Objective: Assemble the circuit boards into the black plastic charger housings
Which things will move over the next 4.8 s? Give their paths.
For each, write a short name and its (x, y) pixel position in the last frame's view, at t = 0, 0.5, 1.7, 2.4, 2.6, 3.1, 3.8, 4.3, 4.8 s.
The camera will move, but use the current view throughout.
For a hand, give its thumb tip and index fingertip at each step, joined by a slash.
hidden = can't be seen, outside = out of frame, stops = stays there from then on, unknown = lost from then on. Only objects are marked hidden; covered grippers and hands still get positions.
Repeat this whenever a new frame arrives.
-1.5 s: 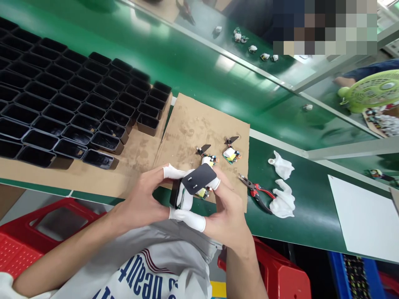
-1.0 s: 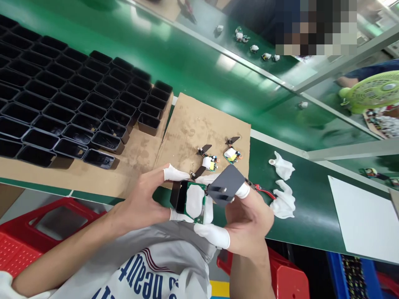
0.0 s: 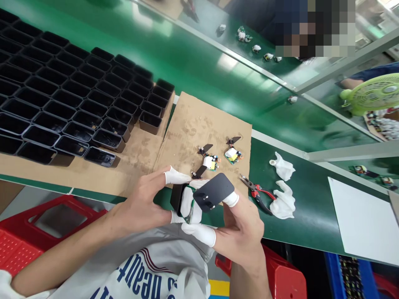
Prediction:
circuit board with black plug cap: (188, 203) (185, 202) (189, 195) (207, 207) (201, 209) (193, 207) (190, 204) stops
left hand: (183, 206)/(191, 184) (184, 208)/(191, 184) (179, 198)/(190, 177) (182, 201)/(191, 181) (183, 202)/(196, 183) stops
right hand: (179, 223)/(193, 191) (178, 221)/(189, 195) (193, 222)/(197, 171) (197, 235)/(220, 188) (191, 238)/(212, 188) (180, 232)/(200, 195) (180, 227)/(196, 187) (180, 226)/(204, 186) (179, 223)/(196, 184)

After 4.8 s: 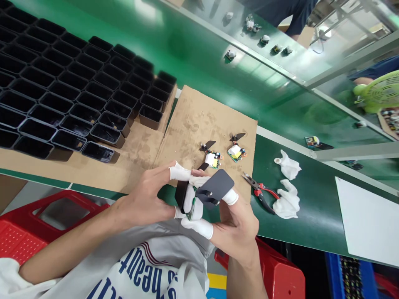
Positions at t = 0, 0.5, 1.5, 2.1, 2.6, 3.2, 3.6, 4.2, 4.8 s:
black plastic charger housing: (181, 195) (182, 196) (185, 195) (187, 194) (191, 196) (194, 227) (209, 247) (195, 249) (224, 137)
circuit board with black plug cap: (190, 200) (189, 200) (191, 199) (192, 195) (193, 197) (209, 219) (200, 222) (192, 214) (225, 115)
left hand: (186, 201)/(194, 184) (184, 201)/(195, 181) (187, 201)/(194, 185) (186, 200)/(197, 179) (188, 203)/(199, 185) (202, 236)/(193, 222) (221, 280)/(205, 245) outside/(195, 233) (241, 153)/(220, 129)
right hand: (179, 222)/(197, 182) (177, 221)/(193, 183) (188, 200)/(200, 172) (206, 190)/(201, 172) (189, 201)/(204, 177) (206, 228)/(210, 219) (220, 242)/(201, 232) (221, 252)/(209, 222) (261, 192)/(259, 180)

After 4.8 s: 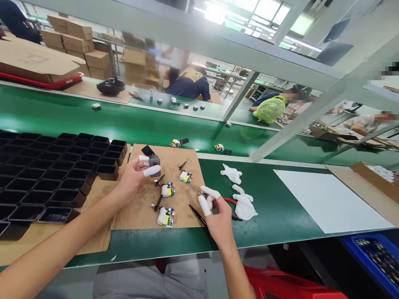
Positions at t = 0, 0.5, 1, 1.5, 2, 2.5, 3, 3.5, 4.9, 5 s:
black plastic charger housing: (153, 164) (153, 170) (153, 169) (155, 171) (155, 173) (153, 172) (151, 170) (151, 170) (137, 157) (136, 158)
circuit board with black plug cap: (148, 152) (148, 159) (146, 160) (147, 160) (147, 160) (145, 159) (145, 157) (144, 157) (125, 151) (123, 152)
black tweezers: (198, 216) (200, 219) (183, 172) (178, 179) (177, 181) (172, 182) (167, 181) (168, 182) (184, 190) (184, 190)
circuit board with black plug cap: (219, 148) (219, 148) (219, 148) (219, 148) (219, 148) (219, 148) (219, 148) (219, 148) (142, 137) (142, 137)
left hand: (162, 170)/(154, 161) (162, 175)/(153, 168) (161, 174)/(152, 169) (166, 177)/(153, 171) (165, 179)/(154, 172) (160, 177)/(151, 169) (156, 175)/(148, 164) (155, 176)/(147, 164) (148, 158)/(136, 158) (147, 157)/(134, 157)
right hand: (199, 195)/(199, 188) (198, 217)/(194, 212) (175, 169)/(170, 167) (171, 174)/(168, 175) (170, 175)/(167, 181) (167, 179)/(164, 180) (163, 178)/(160, 186) (165, 183)/(165, 188) (153, 142)/(154, 140) (139, 138)/(141, 133)

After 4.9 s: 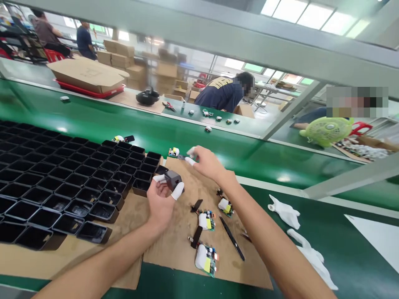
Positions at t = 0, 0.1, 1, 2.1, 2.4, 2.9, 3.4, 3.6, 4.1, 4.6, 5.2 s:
black plastic charger housing: (173, 179) (172, 181) (189, 196) (202, 210) (201, 208) (193, 198) (198, 208) (198, 209) (179, 199) (186, 205) (182, 202)
circuit board with black plug cap: (161, 171) (159, 172) hidden (201, 200) (198, 196) (198, 191) (199, 185) (201, 186) (182, 197) (187, 205) (186, 197)
circuit board with black plug cap: (175, 153) (173, 152) (194, 179) stops
left hand: (186, 185)/(170, 179) (185, 184)/(168, 178) (192, 207)/(188, 192) (199, 223)/(196, 195) (205, 225)/(193, 194) (186, 194)/(194, 195) (192, 208)/(198, 197) (194, 205)/(198, 197) (181, 205)/(179, 188) (189, 217)/(185, 203) (187, 209)/(178, 202)
right hand: (188, 161)/(188, 159) (172, 155)/(174, 148) (199, 197)/(198, 186) (195, 212)/(206, 203) (203, 212)/(205, 197) (192, 209)/(198, 186) (193, 219)/(203, 195) (194, 220)/(203, 195) (200, 201)/(199, 189) (192, 198)/(188, 183) (191, 202)/(184, 199)

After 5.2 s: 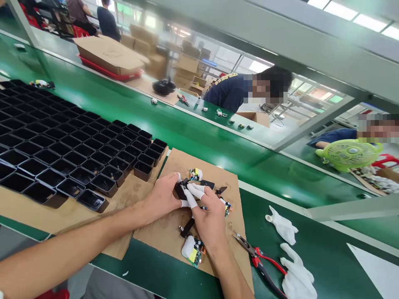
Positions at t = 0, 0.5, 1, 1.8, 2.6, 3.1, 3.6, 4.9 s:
black plastic charger housing: (181, 191) (181, 191) (179, 188) (153, 216) (151, 224) (149, 230) (150, 223) (158, 223)
circuit board with black plug cap: (185, 188) (182, 187) (178, 185) (146, 215) (139, 227) (140, 233) (146, 222) (155, 222)
left hand: (184, 199)/(176, 190) (178, 198)/(175, 190) (179, 193)/(173, 188) (115, 221)/(118, 218) (117, 220)/(118, 220) (119, 221)/(119, 221) (123, 222)/(123, 222) (124, 224)/(124, 224)
right hand: (189, 193)/(183, 189) (188, 195)/(184, 200) (187, 197)/(179, 196) (156, 234)/(143, 218) (153, 241)/(142, 227) (152, 250)/(141, 237) (151, 240)/(142, 227) (160, 240)/(155, 223)

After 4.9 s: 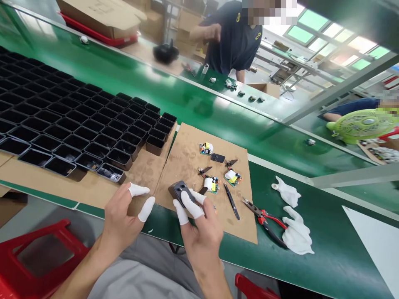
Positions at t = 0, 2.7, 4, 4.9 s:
black plastic charger housing: (179, 192) (224, 124) stops
circuit board with black plug cap: (181, 190) (226, 118) stops
circuit board with black plug cap: (206, 149) (206, 149) (257, 167) hidden
black plastic charger housing: (112, 174) (112, 174) (203, 166) (217, 195)
left hand: (148, 193)/(148, 193) (160, 215)/(159, 203) (211, 179)/(210, 156) (225, 203)/(231, 178)
right hand: (182, 206)/(180, 192) (241, 169)/(239, 168) (270, 164)/(248, 160) unknown

